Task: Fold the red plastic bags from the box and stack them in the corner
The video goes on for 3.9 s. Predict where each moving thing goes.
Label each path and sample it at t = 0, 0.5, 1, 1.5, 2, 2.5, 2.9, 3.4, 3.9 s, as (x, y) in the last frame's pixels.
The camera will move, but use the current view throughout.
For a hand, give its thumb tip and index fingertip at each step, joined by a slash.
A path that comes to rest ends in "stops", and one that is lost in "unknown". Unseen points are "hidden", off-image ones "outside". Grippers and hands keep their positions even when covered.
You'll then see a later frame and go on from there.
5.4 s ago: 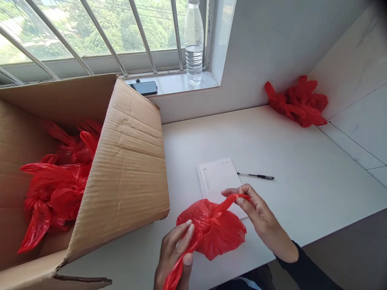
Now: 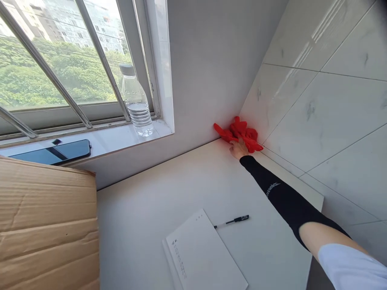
red plastic bag: (229, 135) (230, 149) hidden hidden hidden hidden hidden hidden hidden
right hand: (228, 147)/(230, 142) (232, 145)/(232, 144) (252, 275)/(244, 280) outside outside outside outside outside outside

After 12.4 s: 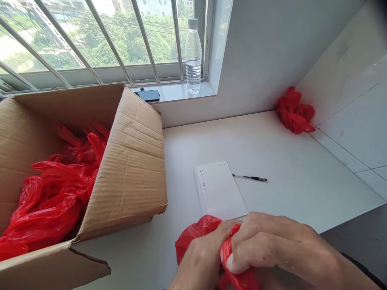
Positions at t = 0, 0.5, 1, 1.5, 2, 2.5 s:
red plastic bag: (206, 246) (222, 241) (217, 245) (208, 235) (209, 236) (213, 238)
left hand: (237, 260)/(236, 226) (210, 217)/(222, 206) (232, 249)/(231, 257) (200, 206)/(211, 209) (209, 233)/(213, 229) (205, 234)/(216, 223)

